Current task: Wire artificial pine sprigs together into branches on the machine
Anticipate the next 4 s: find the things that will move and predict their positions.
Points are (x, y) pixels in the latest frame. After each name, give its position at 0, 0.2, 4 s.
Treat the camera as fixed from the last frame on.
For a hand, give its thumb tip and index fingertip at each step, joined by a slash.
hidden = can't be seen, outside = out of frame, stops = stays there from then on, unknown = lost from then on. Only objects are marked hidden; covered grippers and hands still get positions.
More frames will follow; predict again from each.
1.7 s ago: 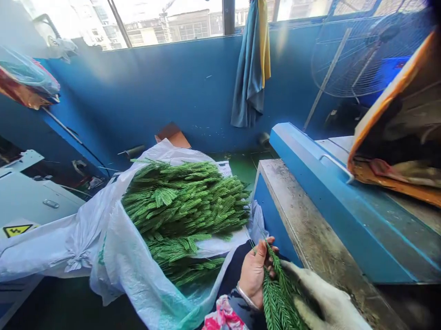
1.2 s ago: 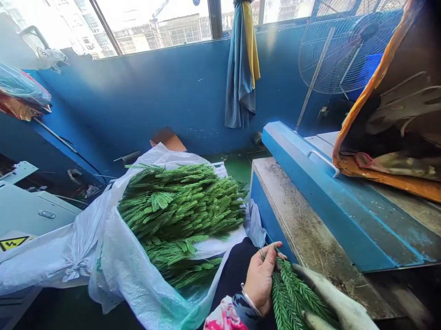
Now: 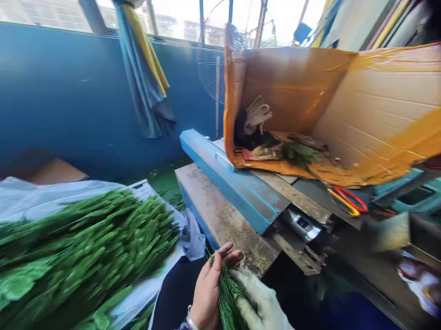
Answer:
bunch of green artificial pine sprigs: (229, 298) (257, 289) (269, 279)
left hand: (220, 252)/(230, 246) (236, 240)/(242, 242) (262, 253)/(262, 256)
right hand: (244, 307)/(243, 269) (280, 291)/(272, 275) (351, 244)/(339, 230)

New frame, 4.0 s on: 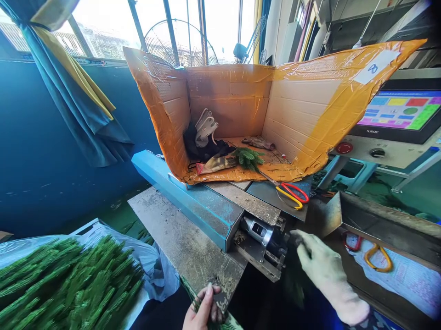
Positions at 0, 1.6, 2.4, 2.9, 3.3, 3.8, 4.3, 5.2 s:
bunch of green artificial pine sprigs: (224, 322) (246, 308) (295, 280) (289, 286) (283, 302) (240, 328) (249, 327) outside
scissors with red and yellow handles: (288, 192) (288, 192) (288, 192) (289, 193) (331, 261) (294, 202) stops
left hand: (213, 290)/(219, 291) (247, 271)/(252, 279) (293, 247)/(291, 246) (278, 231)/(276, 238) (272, 233)/(270, 240) (229, 256)/(233, 261) (244, 268)/(241, 265) (260, 276)/(263, 275)

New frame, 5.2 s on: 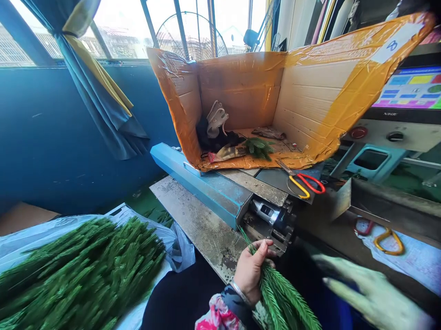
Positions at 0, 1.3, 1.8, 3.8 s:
bunch of green artificial pine sprigs: (283, 298) (256, 312) (258, 301) hidden
left hand: (266, 241)/(269, 243) (235, 262)/(238, 255) (240, 257)/(242, 251) (222, 298)/(222, 288)

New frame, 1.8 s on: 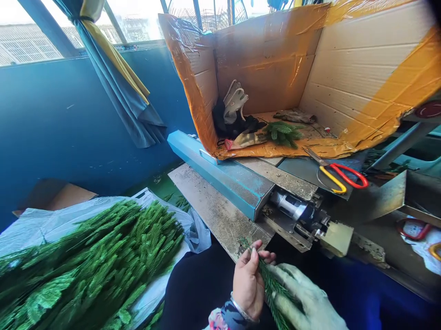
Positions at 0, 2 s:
left hand: (258, 249)/(259, 242) (237, 284)/(238, 274)

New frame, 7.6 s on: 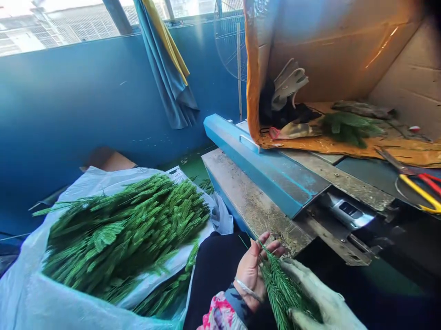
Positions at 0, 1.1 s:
left hand: (254, 239)/(267, 235) (256, 261)/(260, 248)
right hand: (294, 307)/(281, 263) (288, 300)/(277, 265)

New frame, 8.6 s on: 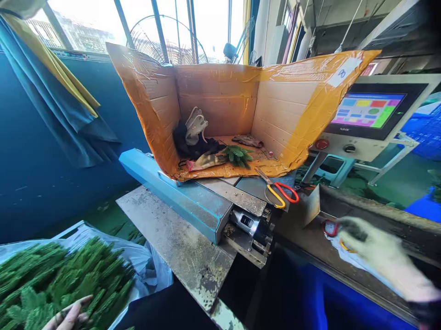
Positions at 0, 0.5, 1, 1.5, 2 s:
right hand: (337, 232)/(333, 227) (273, 241)/(268, 234) (272, 243)/(268, 228) outside/(212, 314) outside

